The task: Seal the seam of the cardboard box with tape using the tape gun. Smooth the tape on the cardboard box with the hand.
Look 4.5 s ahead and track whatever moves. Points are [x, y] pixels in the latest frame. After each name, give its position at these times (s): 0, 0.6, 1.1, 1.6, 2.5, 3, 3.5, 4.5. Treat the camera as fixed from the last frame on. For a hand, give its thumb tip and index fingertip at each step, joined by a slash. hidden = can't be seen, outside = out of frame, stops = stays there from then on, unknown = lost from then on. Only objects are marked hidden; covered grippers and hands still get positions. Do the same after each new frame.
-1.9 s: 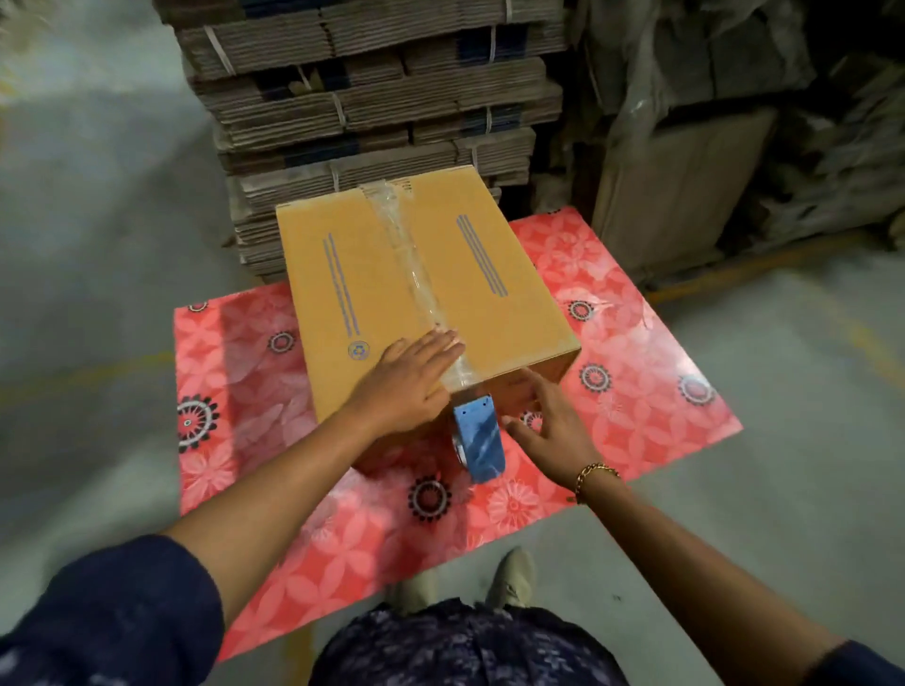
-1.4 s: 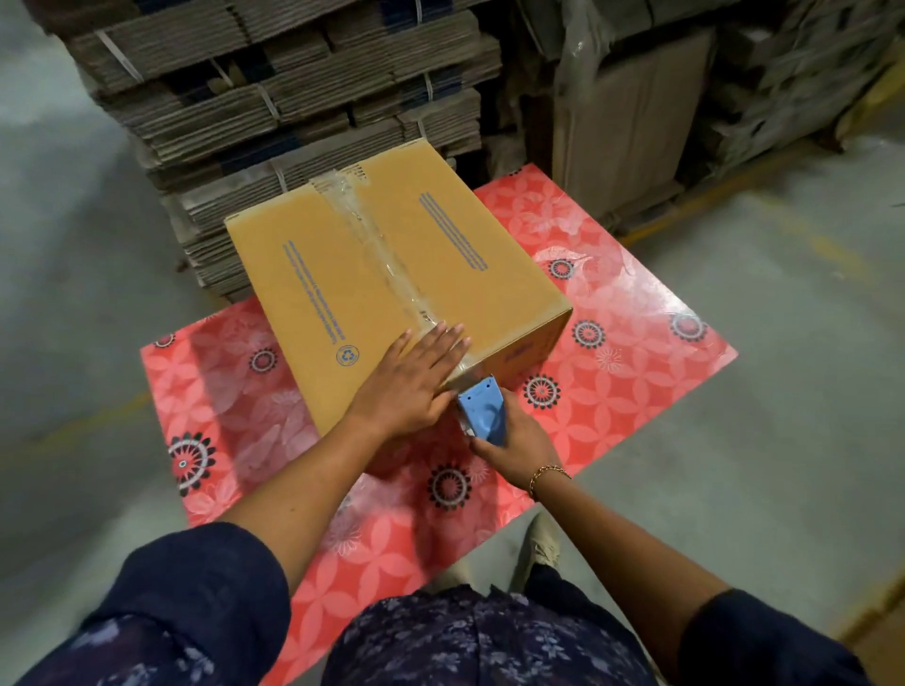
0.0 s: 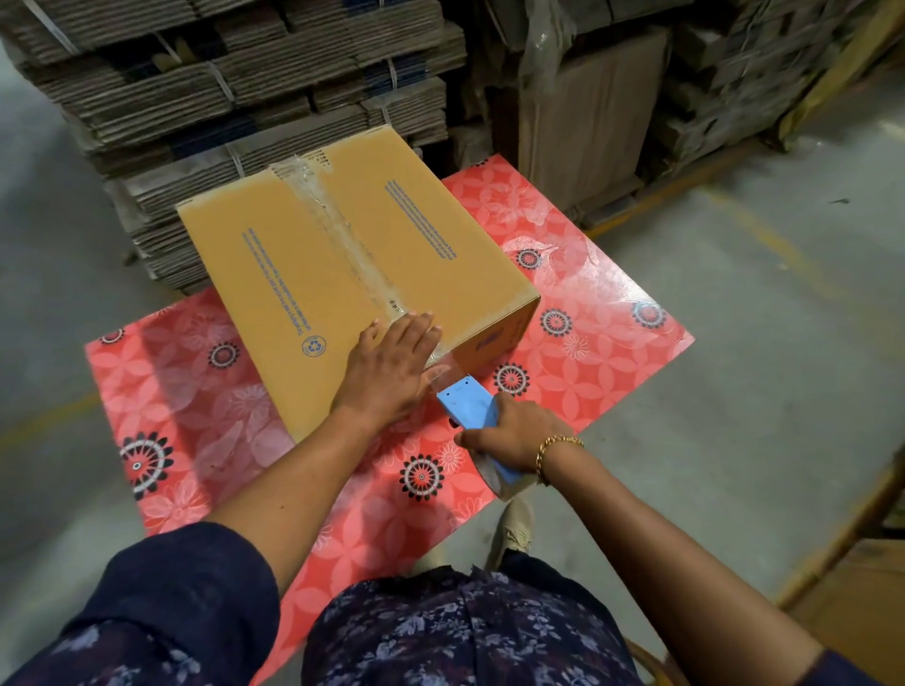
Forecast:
blue tape gun with clear tape roll: [482, 430] [476, 440] [465, 443] stops
left hand: [437, 364]/[427, 332] [426, 371]/[428, 332] [428, 370]/[429, 328] [435, 365]/[430, 331] [430, 382]/[429, 381] [422, 371]/[422, 375] [426, 386]/[424, 376] [432, 362]/[405, 321]
right hand: [459, 434]/[496, 420] [489, 462]/[475, 408] [473, 412]/[474, 409] [471, 382]/[464, 381] [468, 378]/[463, 381] [450, 364]/[453, 373] [452, 364]/[454, 372] [441, 361]/[431, 310]

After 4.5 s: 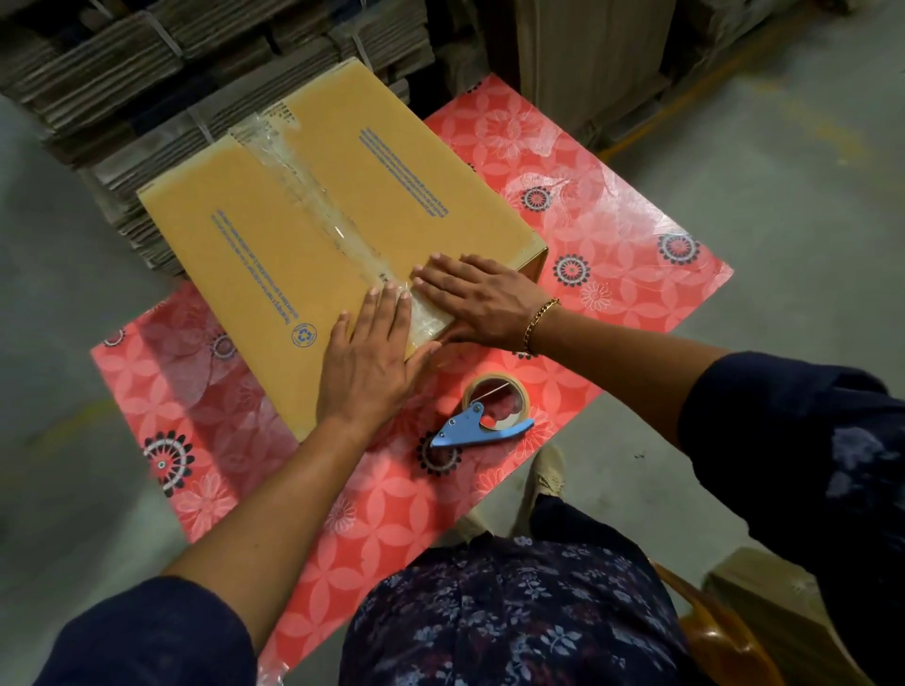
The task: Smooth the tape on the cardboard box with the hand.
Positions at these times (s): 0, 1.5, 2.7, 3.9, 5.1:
yellow-brown cardboard box: [339, 240] [339, 240] [339, 240] [339, 240] [249, 289]
left hand: [431, 341]/[398, 296] [433, 346]/[396, 292] [448, 333]/[397, 291] [413, 368]/[388, 297] [206, 450]/[194, 444]
right hand: [441, 338]/[426, 280] [449, 337]/[418, 283] [445, 335]/[420, 287] [462, 318]/[426, 290] [393, 280]/[417, 268]

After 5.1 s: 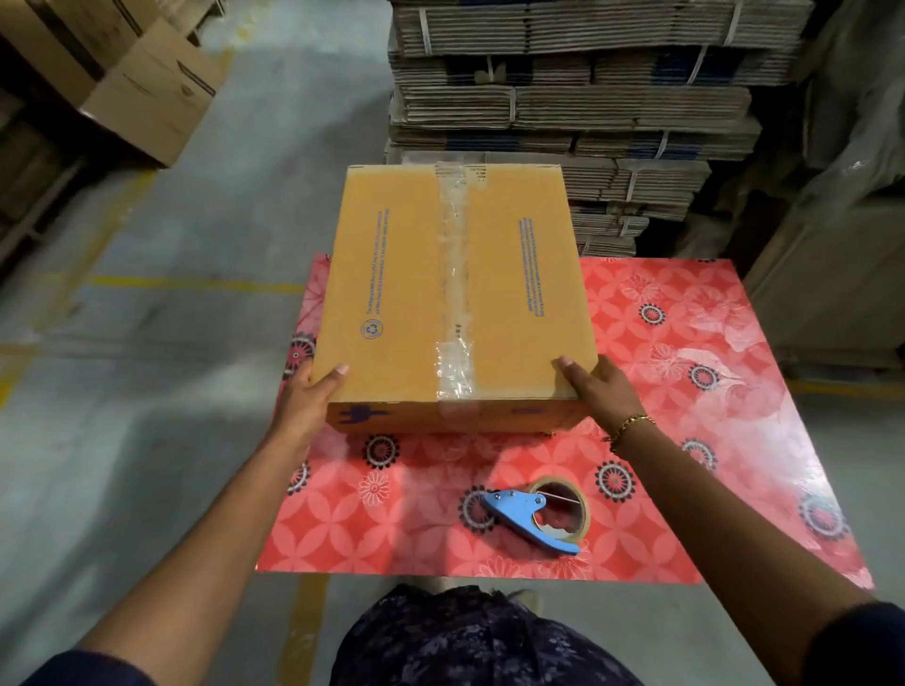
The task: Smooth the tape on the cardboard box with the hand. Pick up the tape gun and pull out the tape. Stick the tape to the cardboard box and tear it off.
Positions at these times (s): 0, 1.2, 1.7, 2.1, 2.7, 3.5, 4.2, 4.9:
yellow-brown cardboard box: [454, 290] [439, 306] stops
blue tape gun with clear tape roll: [543, 516] [563, 465] [583, 308] [613, 226] [627, 236] [566, 264] [546, 342] [554, 340]
left hand: [349, 370]/[342, 360] [499, 398]/[504, 405] [567, 299]/[625, 319] [595, 217]/[611, 220] [618, 235]/[621, 241] [545, 259]/[576, 264] [511, 335]/[511, 316] [532, 421]/[538, 401]
right hand: [558, 356]/[575, 360] [600, 466]/[603, 457] [622, 267]/[620, 237] [664, 365]/[625, 374] [684, 346]/[687, 371] [615, 395]/[609, 415] [563, 419]/[562, 440] [554, 430]/[539, 447]

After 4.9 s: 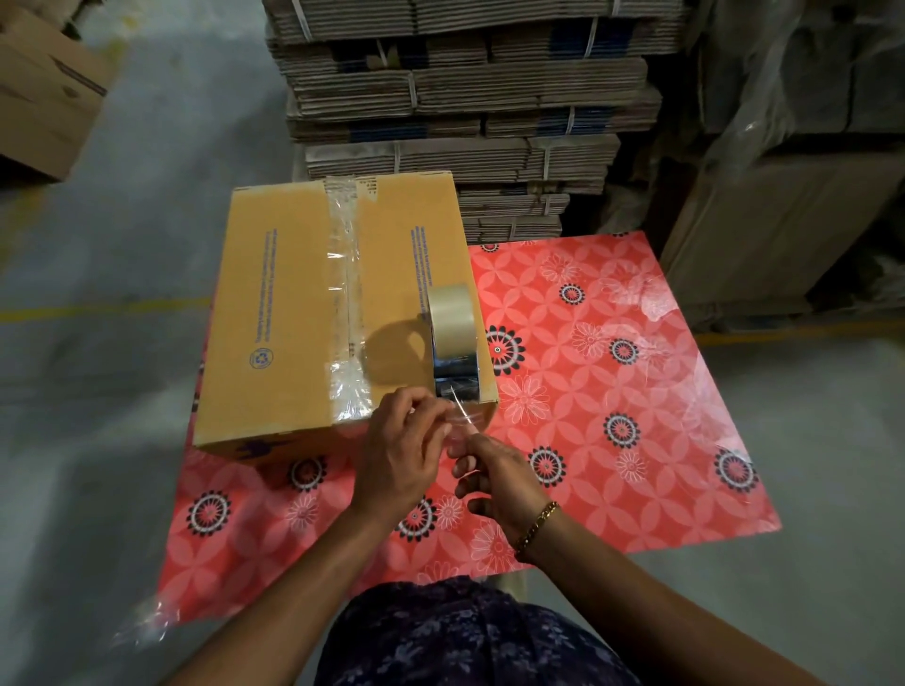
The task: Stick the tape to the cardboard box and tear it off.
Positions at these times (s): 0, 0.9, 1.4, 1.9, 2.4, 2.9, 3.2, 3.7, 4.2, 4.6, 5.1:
left hand: [441, 427]/[444, 407] [443, 423]/[442, 425] [436, 428]/[436, 419] [428, 433]/[424, 397] [452, 430]/[451, 423] [452, 427]/[449, 422] [461, 418]/[453, 421] [462, 410]/[437, 409] [462, 412]/[450, 410] [467, 411]/[457, 411] [458, 416]/[466, 418]
right hand: [461, 435]/[447, 454] [485, 432]/[487, 420] [488, 430]/[488, 423] [489, 426]/[488, 423] [489, 425]/[485, 423] [488, 421]/[489, 420] [492, 418]/[489, 418] [470, 412]/[476, 425] [470, 410]/[473, 415] [471, 407]/[475, 412] [480, 414]/[476, 416]

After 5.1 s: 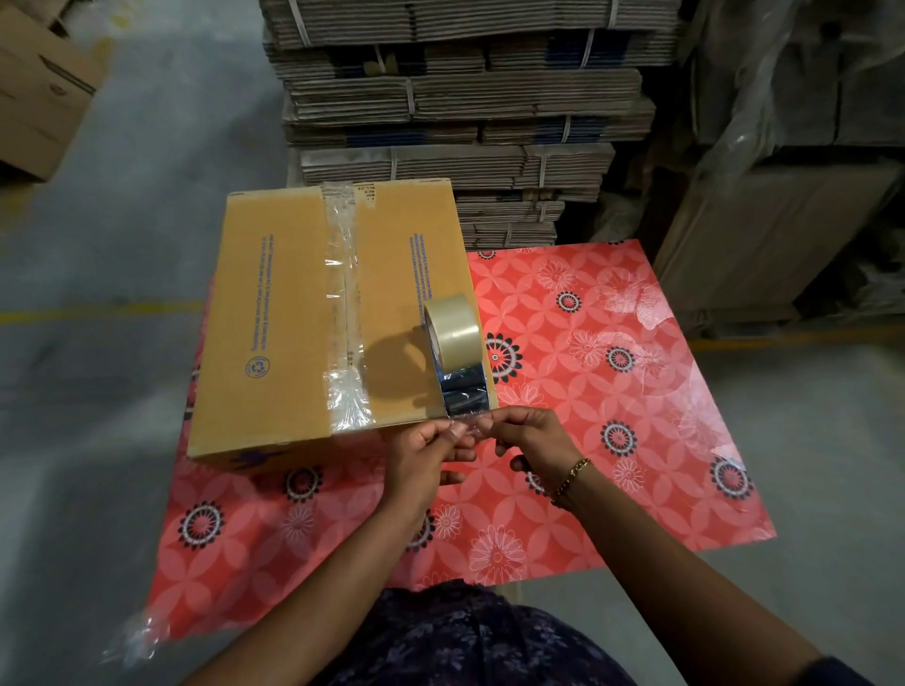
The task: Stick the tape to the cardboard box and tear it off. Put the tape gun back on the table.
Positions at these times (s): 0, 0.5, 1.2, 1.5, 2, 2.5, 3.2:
blue tape gun with clear tape roll: [455, 351] [455, 351] [462, 342] [546, 347] [624, 357] stops
left hand: [458, 427]/[466, 428] [446, 433]/[445, 459] [444, 344]/[467, 347] [517, 333]/[526, 337] [527, 362]/[507, 351] [519, 362]/[502, 361] [525, 363]/[505, 362]
right hand: [481, 425]/[477, 427] [495, 425]/[502, 446] [436, 389]/[476, 343] [518, 382]/[553, 357] [609, 370]/[614, 366] [610, 359]/[613, 360] [613, 404]/[621, 395]

